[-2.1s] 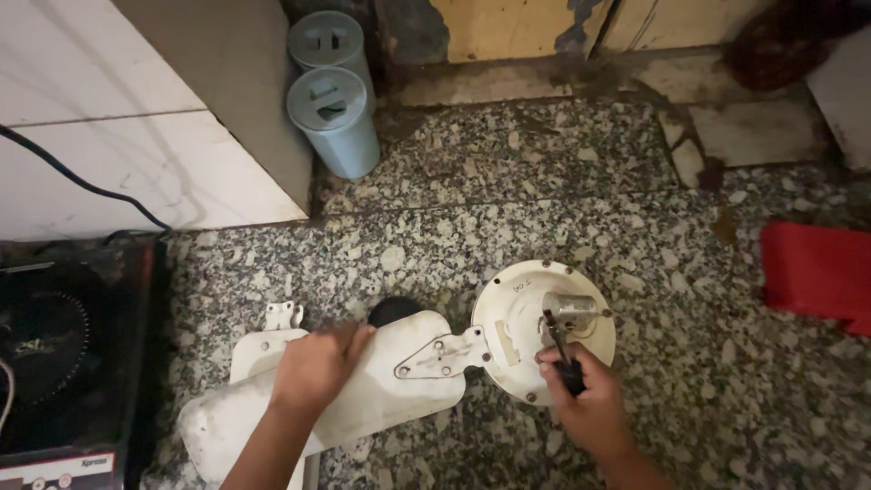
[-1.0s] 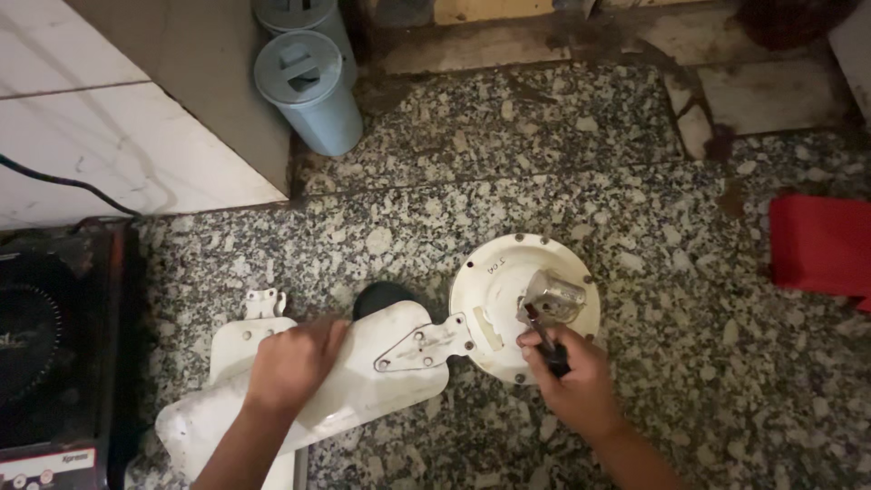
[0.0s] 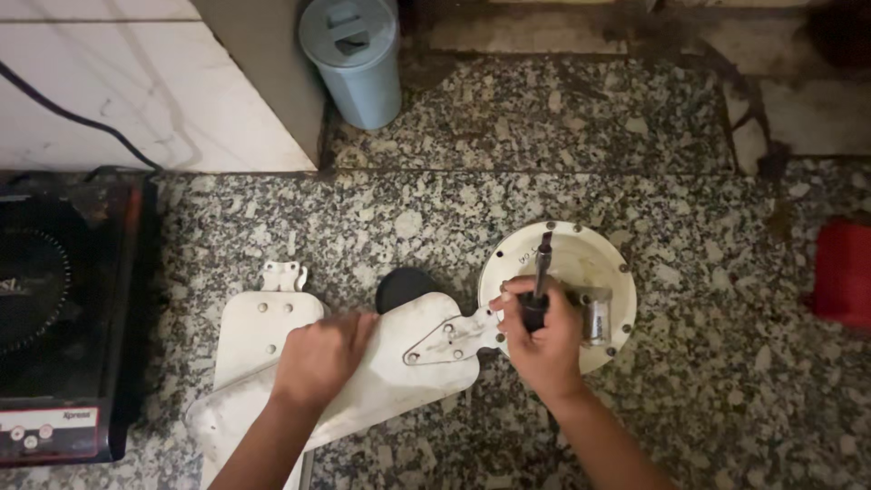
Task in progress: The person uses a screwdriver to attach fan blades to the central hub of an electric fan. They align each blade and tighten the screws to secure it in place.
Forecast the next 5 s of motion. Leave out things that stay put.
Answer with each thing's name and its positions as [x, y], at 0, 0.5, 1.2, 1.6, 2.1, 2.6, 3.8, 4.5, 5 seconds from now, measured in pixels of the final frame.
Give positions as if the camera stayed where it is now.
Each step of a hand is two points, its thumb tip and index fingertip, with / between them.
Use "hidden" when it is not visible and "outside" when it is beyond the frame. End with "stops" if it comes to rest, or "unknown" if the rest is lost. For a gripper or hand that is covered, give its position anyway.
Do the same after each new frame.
black-handled screwdriver: [539, 283] [536, 282] [534, 278] [533, 280] [517, 277] [450, 279] [458, 265] [531, 315] [523, 310]
round white fan hub: [558, 297] [556, 295] [558, 297] [557, 298] [556, 298] [540, 302] stops
smudged white fan blade: [340, 374] [344, 380] [344, 384] [337, 367] [336, 367] [328, 364] stops
left hand: [371, 317]/[353, 334] [370, 324]/[358, 338] [371, 325]/[357, 344] [372, 310]/[353, 326] [372, 306]/[353, 327] [371, 299]/[352, 319] stops
right hand: [507, 299]/[513, 288] [504, 292]/[510, 286] [503, 290]/[511, 284] [503, 291]/[508, 285] [491, 301]/[493, 291] [487, 304]/[486, 295] [489, 299]/[493, 284] [551, 338]/[533, 311] [555, 337]/[537, 307]

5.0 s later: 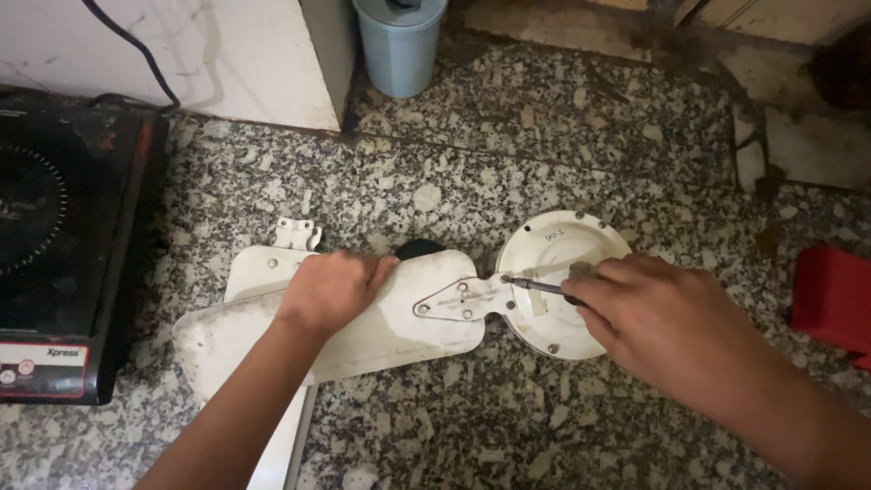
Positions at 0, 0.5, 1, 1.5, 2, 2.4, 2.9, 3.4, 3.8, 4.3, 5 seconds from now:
black-handled screwdriver: [553, 289] [550, 282] [544, 279] [540, 278] [532, 269] [517, 262] [532, 277] [535, 274] [533, 276] [504, 275] [519, 274]
right hand: [584, 316]/[565, 287] [580, 307]/[559, 285] [597, 304]/[566, 287] [594, 302]/[560, 283] [610, 270]/[558, 261] [598, 264]/[547, 256] [548, 304]/[555, 276] [573, 287]/[551, 266] [585, 279]/[555, 263] [573, 278]/[573, 290] [563, 274]/[529, 242]

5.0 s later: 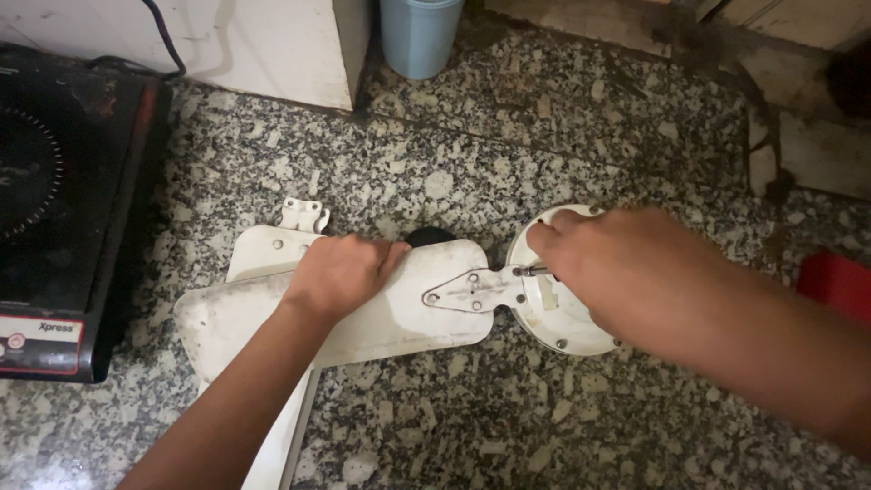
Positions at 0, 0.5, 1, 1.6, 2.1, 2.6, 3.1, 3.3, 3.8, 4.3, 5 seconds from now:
black-handled screwdriver: [542, 271] [548, 271] [544, 268] [556, 269] [559, 266] [560, 269] [539, 274] [565, 273] [559, 270] [563, 264] [527, 237]
smudged white fan blade: [342, 308] [343, 307] [344, 307] [344, 305] [349, 305] [346, 308] [346, 306] [347, 306] [347, 312] [345, 312] [349, 326]
left hand: [404, 249]/[374, 272] [405, 249]/[375, 270] [404, 248]/[376, 269] [404, 250]/[377, 267] [405, 247]/[376, 265] [404, 249]/[376, 265] [403, 248]/[376, 266] [403, 250]/[375, 266] [404, 249]/[377, 266] [402, 248]/[376, 267] [483, 293]/[484, 253]
right hand: [588, 274]/[554, 238] [599, 262]/[555, 235] [591, 255]/[540, 230] [568, 291]/[575, 244] [596, 269]/[583, 235] [598, 277]/[588, 244] [579, 277]/[588, 255] [591, 295]/[585, 246] [619, 287]/[589, 258] [587, 289]/[585, 244] [542, 246]/[577, 228]

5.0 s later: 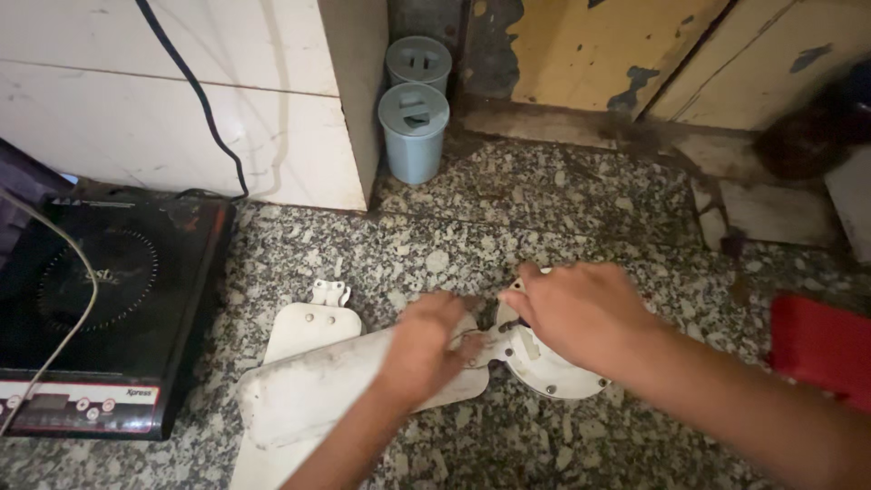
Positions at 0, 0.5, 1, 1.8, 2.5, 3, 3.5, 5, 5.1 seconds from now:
black-handled screwdriver: [495, 294] hidden hidden [517, 309] [514, 320] [522, 328] [529, 335] [558, 318] [582, 313]
smudged white fan blade: [361, 381] [361, 381] [361, 381] [361, 381] [361, 381] [369, 384] [362, 385] [369, 393] [369, 399]
left hand: [474, 347]/[472, 313] [524, 345]/[518, 326] [529, 337]/[529, 324] [520, 330]/[520, 309] [520, 336]/[520, 322] [495, 400]/[482, 299] [486, 403]/[475, 305] [486, 401]/[480, 320] [486, 399]/[482, 317]
right hand: [505, 298]/[534, 284] [492, 325]/[512, 302] [504, 328]/[524, 303] [520, 335]/[533, 303] [525, 334]/[535, 304] [550, 337]/[540, 328] [550, 358]/[569, 350] [579, 351]/[562, 313] [594, 343]/[590, 304]

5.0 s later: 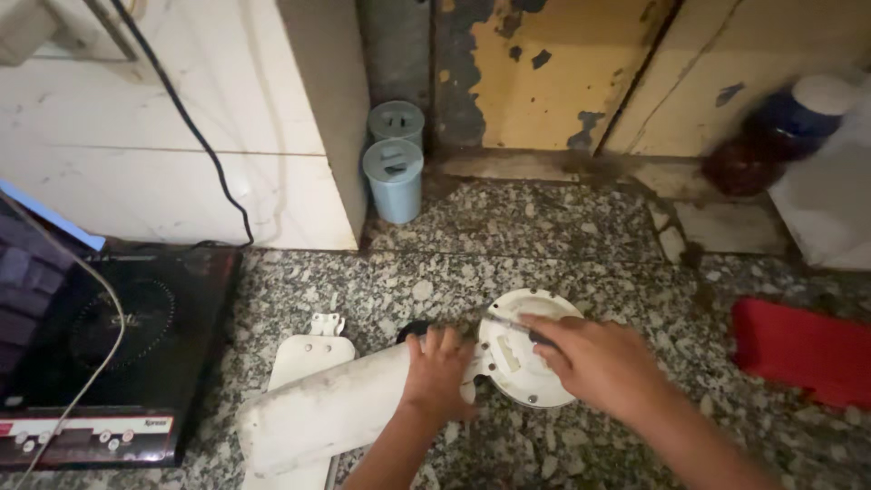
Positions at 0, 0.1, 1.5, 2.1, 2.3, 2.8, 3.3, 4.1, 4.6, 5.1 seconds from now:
black-handled screwdriver: [524, 329] [546, 324] [662, 391] [620, 408] [585, 401] [540, 378] [473, 356] [455, 358] stops
round white fan hub: [531, 347] [531, 347] [604, 410] [563, 389] [533, 376] [496, 368] [499, 376] [497, 387] stops
smudged white fan blade: [359, 404] [360, 410] [522, 273] [678, 291] [673, 295] [607, 292] [579, 286] stops
left hand: [474, 418]/[465, 343] [474, 417]/[466, 340] [536, 366]/[574, 336] [519, 415]/[498, 374] [483, 397]/[469, 368] [452, 371]/[452, 364] [465, 377]/[463, 364] [466, 384]/[463, 371] stops
right hand: [544, 356]/[528, 325] [557, 349]/[553, 316] [660, 415]/[672, 405] [605, 420]/[620, 414] [569, 412]/[584, 405] [548, 389]/[537, 368] [482, 369]/[479, 357] [475, 363]/[476, 359] [483, 362]/[483, 355] [463, 356]/[480, 356]

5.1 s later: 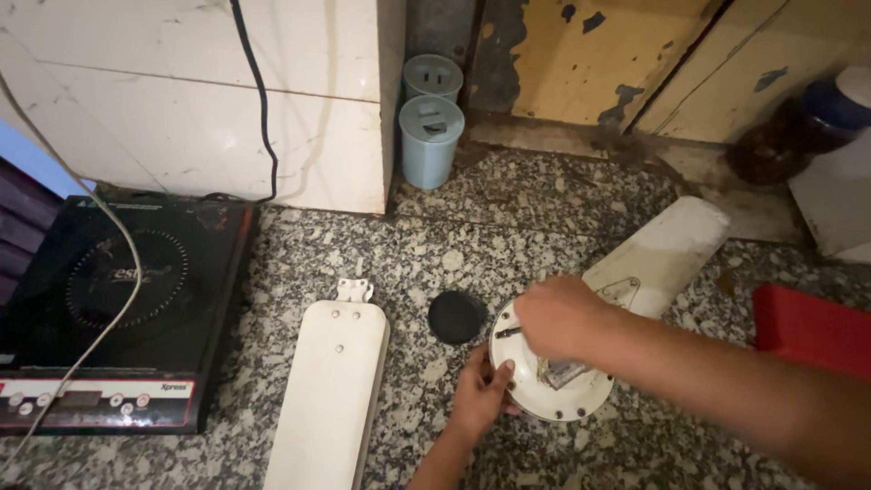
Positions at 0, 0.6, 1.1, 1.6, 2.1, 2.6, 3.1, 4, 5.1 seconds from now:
black-handled screwdriver: [513, 331] [514, 328] [521, 324] [514, 325] [518, 320] [520, 315] [521, 313] [532, 293] [528, 315]
left hand: [510, 361]/[498, 344] [510, 361]/[497, 342] [513, 361]/[499, 340] [511, 357]/[494, 337] [513, 357]/[494, 335] [502, 348]/[501, 313] [502, 343]/[505, 320] [521, 326]/[520, 305] [530, 334]/[532, 311]
right hand: [523, 330]/[539, 330] [527, 327]/[550, 322] [534, 332]/[526, 303] [527, 326]/[539, 306] [525, 318]/[538, 307] [541, 315]/[521, 301] [538, 314]/[525, 301] [531, 307]/[539, 299] [533, 306]/[547, 300]

